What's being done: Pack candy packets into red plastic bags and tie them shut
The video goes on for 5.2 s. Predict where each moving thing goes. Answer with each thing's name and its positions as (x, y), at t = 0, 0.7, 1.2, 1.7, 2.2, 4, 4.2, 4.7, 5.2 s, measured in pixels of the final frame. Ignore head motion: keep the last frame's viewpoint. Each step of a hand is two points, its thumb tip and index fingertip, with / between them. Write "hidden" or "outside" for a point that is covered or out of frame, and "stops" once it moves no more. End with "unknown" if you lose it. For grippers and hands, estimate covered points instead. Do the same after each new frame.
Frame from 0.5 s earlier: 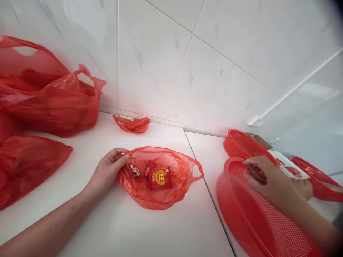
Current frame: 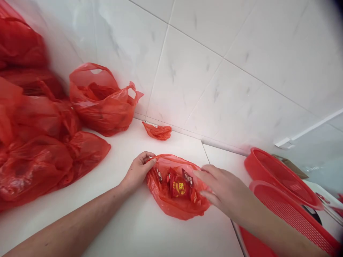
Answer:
red plastic bag: (178, 188) (185, 193) (261, 168) (284, 159) (264, 166) hidden hidden (65, 117) (51, 117)
left hand: (158, 158)/(155, 158) (155, 171)/(154, 156) (209, 112)/(213, 85) (200, 125)/(207, 120) (217, 143)/(217, 126) unknown
right hand: (206, 189)/(193, 176) (203, 188)/(208, 178) (266, 138)/(262, 136) (250, 135)/(233, 143) (206, 136)/(196, 150) unknown

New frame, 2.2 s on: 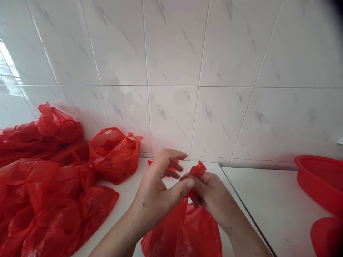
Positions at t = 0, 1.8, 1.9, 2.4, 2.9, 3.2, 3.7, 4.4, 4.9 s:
red plastic bag: (185, 232) hidden hidden (50, 194) (64, 185) (78, 189) stops
red plastic bag: (164, 168) (164, 168) (164, 168) (164, 168) (164, 168) (164, 168) (185, 181) (180, 181) (189, 174)

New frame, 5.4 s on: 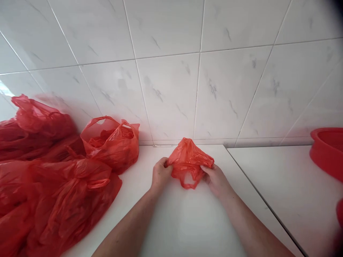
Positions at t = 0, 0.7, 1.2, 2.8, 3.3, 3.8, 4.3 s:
red plastic bag: (188, 161) (185, 164) (181, 166) (203, 179) (192, 181) (185, 181) (193, 204)
left hand: (175, 166)/(173, 165) (189, 177)/(182, 157) (161, 156)/(160, 155) (178, 188)/(177, 187) (192, 188)/(203, 184) (182, 184)/(187, 184) (173, 224)/(197, 213)
right hand: (199, 164)/(198, 162) (197, 166)/(196, 167) (204, 168)/(207, 169) unknown

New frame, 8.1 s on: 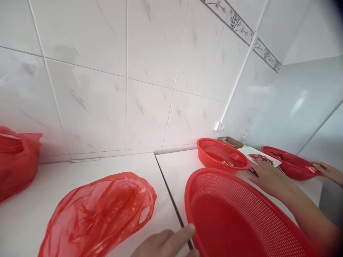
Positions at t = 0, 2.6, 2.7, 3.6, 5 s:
handful of red and white candy packets: hidden (229, 220) (222, 220) (136, 216) (114, 212)

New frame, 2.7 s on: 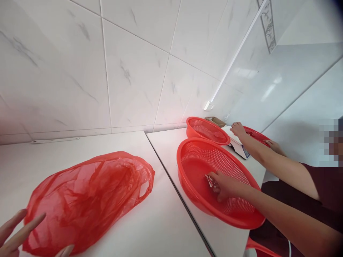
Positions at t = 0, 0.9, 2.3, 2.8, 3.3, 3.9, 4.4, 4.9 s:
red plastic bag: (90, 201) (97, 201) hidden (109, 199) (103, 201) (115, 193) (101, 172) (99, 180)
handful of red and white candy packets: (208, 184) (136, 194) (108, 192) (108, 192) (108, 192) (108, 192) hidden hidden

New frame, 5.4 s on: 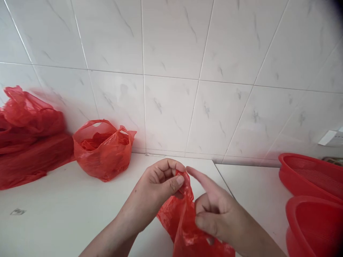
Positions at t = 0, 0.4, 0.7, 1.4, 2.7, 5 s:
red plastic bag: (188, 225) (200, 228) (199, 226) (198, 226) (198, 218) (198, 218)
left hand: (187, 177)/(187, 175) (195, 201)/(202, 191) (182, 180)/(184, 185) (185, 181)/(184, 188) unknown
right hand: (190, 209)/(188, 172) (197, 174)/(200, 194) (205, 174)/(189, 174) (199, 183)/(193, 176) (216, 175)/(211, 174) unknown

